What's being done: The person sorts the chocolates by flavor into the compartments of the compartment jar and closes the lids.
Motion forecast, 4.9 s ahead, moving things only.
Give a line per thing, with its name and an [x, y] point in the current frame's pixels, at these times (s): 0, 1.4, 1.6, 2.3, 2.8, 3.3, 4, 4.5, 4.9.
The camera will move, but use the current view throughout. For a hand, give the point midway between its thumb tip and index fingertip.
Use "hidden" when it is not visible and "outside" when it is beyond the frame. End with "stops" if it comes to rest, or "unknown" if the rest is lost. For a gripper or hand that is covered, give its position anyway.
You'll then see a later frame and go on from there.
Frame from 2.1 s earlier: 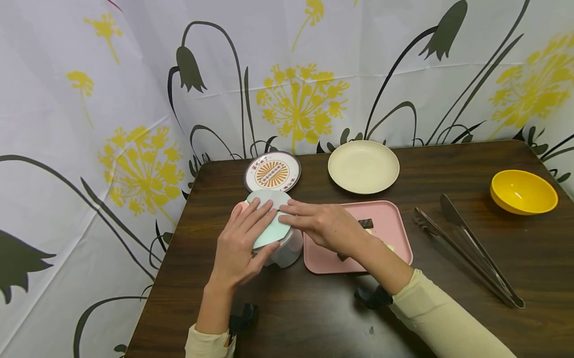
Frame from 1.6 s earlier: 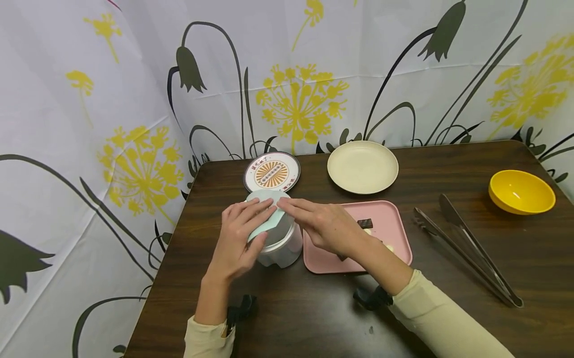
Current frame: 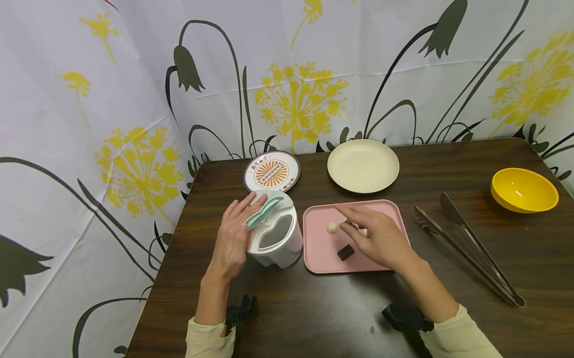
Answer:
metal tongs: [468, 248] [465, 245] [466, 245] [467, 240] [425, 229] [406, 232] stops
right hand: [328, 216] [452, 238] [451, 238] [451, 235] [411, 229] [393, 231] stops

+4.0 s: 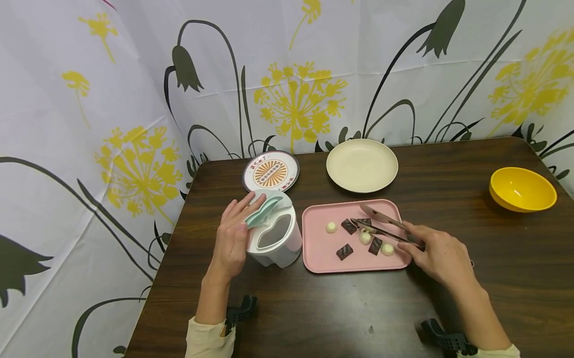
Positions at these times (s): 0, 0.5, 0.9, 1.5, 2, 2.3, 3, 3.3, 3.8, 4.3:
metal tongs: [404, 234] [404, 235] [404, 232] [383, 225] [331, 238] [319, 241] [317, 237] [317, 236] [325, 235] [361, 227]
dark chocolate piece: [363, 223] [370, 219] [370, 214] [342, 208] [291, 230] [280, 233] [278, 233] [279, 232] hidden hidden
right hand: [389, 233] [388, 234] [389, 231] [369, 227] [324, 238] [313, 242] [310, 238] [309, 237] [317, 235] [349, 228]

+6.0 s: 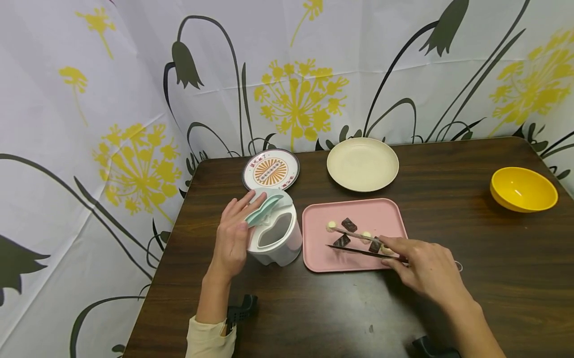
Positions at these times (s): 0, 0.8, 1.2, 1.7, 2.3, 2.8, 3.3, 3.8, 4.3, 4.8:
metal tongs: [384, 250] [334, 236] [321, 234] [322, 232] [323, 231] [347, 230] [386, 224] [388, 232] stops
dark chocolate piece: [341, 242] [293, 233] [278, 233] [280, 229] hidden hidden hidden hidden hidden hidden
right hand: [369, 248] [328, 236] [313, 235] [313, 232] [314, 231] [337, 230] [369, 225] [370, 232] stops

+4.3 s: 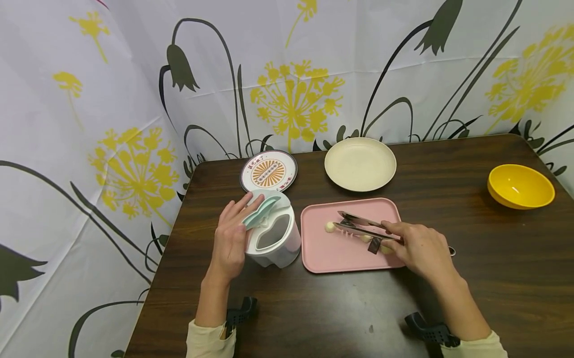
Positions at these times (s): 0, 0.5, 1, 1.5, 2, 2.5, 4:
metal tongs: [388, 232] [388, 232] [387, 226] [377, 222] [336, 233] [325, 235] [404, 247]
dark chocolate piece: [350, 219] [348, 218] [345, 211] [327, 205] [284, 228] [274, 234] hidden
right hand: [370, 232] [370, 232] [372, 227] [365, 225] [325, 235] [314, 236] [387, 245]

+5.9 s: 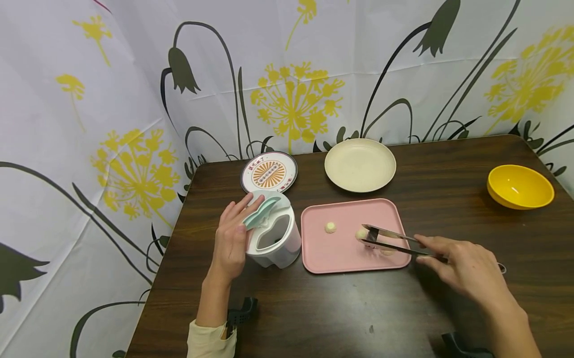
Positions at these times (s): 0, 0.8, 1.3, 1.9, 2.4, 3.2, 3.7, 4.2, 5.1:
metal tongs: [420, 248] [362, 239] [326, 240] [321, 241] [328, 239] [406, 237] [456, 239] [465, 244] [461, 244]
dark chocolate piece: [373, 235] [312, 228] [279, 231] [274, 228] hidden hidden hidden hidden hidden
right hand: [402, 246] [350, 238] [317, 240] [312, 238] [317, 237] [389, 233] [440, 235] [451, 236] [448, 239]

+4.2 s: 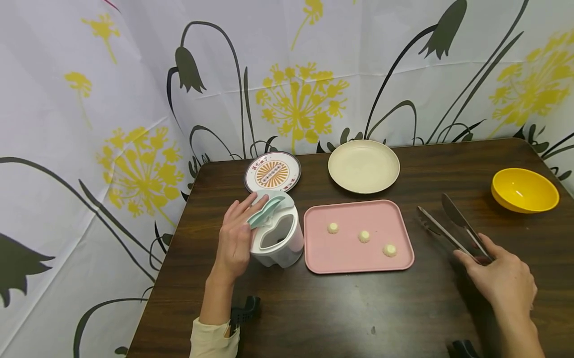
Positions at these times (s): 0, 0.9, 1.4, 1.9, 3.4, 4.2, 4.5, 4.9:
mint green jar lid: [265, 212] [266, 211] [265, 212] [265, 212] [265, 212] [265, 218] [267, 221] [270, 230]
left hand: [247, 211] [247, 211] [248, 211] [248, 211] [248, 211] [252, 217] [255, 220] [261, 225]
right hand: [455, 239] [452, 241] [453, 242] [458, 237] [283, 216] [269, 220] [273, 220] [275, 224]

